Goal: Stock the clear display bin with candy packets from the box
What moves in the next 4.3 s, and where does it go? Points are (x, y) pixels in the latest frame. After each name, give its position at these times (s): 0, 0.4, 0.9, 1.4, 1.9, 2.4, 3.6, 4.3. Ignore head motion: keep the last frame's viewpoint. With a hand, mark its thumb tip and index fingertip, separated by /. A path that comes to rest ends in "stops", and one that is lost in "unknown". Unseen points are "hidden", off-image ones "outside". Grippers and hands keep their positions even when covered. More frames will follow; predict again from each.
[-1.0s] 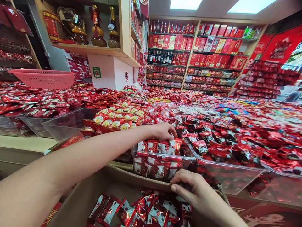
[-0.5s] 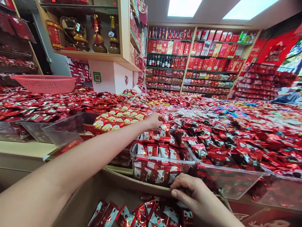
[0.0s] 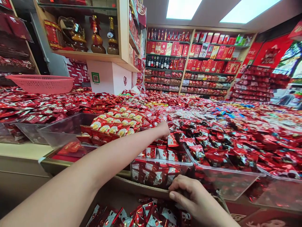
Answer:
red and white candy packet: hidden hidden hidden hidden hidden (149, 226) outside hidden
right hand: (172, 192)/(172, 197) (173, 193)/(172, 197) (173, 193)/(172, 198) (173, 194)/(172, 198) (163, 222)/outside outside outside unknown

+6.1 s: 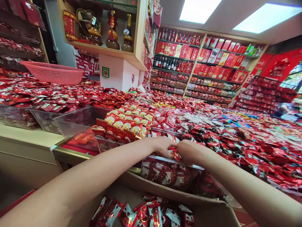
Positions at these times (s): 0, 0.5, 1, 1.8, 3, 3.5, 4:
left hand: (172, 160)/(180, 151) (179, 159)/(176, 155) (174, 143)/(178, 145) (147, 175)/(158, 171) outside (142, 225)/(146, 223) (161, 208)/(163, 194)

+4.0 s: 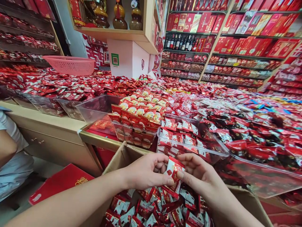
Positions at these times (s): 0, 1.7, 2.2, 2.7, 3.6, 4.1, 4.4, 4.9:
red and white candy packet: hidden hidden hidden hidden (169, 200) (177, 197) (192, 169) (182, 117)
right hand: (180, 173)/(179, 161) (181, 210)/(177, 203) (180, 213)/(176, 204) (178, 211)/(176, 202) (178, 214)/(175, 206) (182, 204)/(179, 193) (200, 172)/(190, 164) (184, 116)/(183, 115)

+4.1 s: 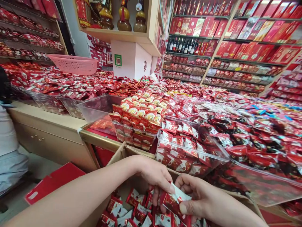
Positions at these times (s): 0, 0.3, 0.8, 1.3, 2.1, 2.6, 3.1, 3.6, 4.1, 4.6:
red and white candy packet: (176, 201) (192, 173) (183, 120) hidden hidden hidden hidden hidden hidden hidden
left hand: (175, 194)/(169, 201) (181, 162)/(174, 180) unknown
right hand: (181, 209)/(178, 197) (200, 177)/(190, 168) (185, 119)/(184, 118) (175, 121)/(175, 118) (193, 129)/(192, 132) (183, 189)/(175, 199) (182, 136)/(178, 137) (184, 136)/(181, 140) (174, 213)/(175, 221) (119, 193)/(120, 190)

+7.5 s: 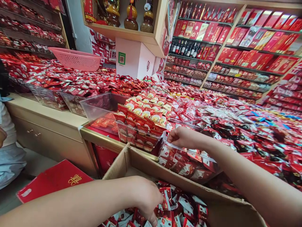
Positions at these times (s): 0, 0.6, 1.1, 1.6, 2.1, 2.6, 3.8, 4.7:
red and white candy packet: hidden hidden hidden hidden hidden (170, 206) (162, 199) (170, 200)
left hand: outside/(158, 206) outside/(157, 204) (151, 205)/(151, 200) (156, 188)/(163, 182) (153, 186)/(161, 182) (169, 196)/(175, 194) (155, 192)/(161, 186) (168, 195)/(181, 191)
right hand: (171, 146)/(170, 147) (185, 152)/(186, 155) (194, 215)/(192, 223) (142, 204)/(143, 200) (143, 221)/(143, 217) (173, 196)/(173, 199) outside (175, 206)/(172, 195)

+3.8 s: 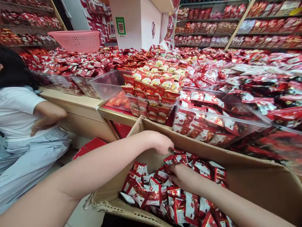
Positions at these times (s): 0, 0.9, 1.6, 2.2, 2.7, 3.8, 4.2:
red and white candy packet: (175, 160) (182, 158) (187, 166) (223, 88) (201, 97) hidden hidden
left hand: (168, 154)/(174, 150) (180, 154)/(193, 152) (183, 158)/(197, 156) (191, 100)/(195, 102) (184, 108)/(187, 110) (178, 142)/(183, 145) (171, 161)/(176, 162)
right hand: (170, 179)/(168, 179) (187, 161)/(184, 154) (199, 158)/(190, 147) (239, 86)/(235, 82) (202, 110)/(202, 110) (236, 163)/(233, 167) (181, 172)/(180, 169)

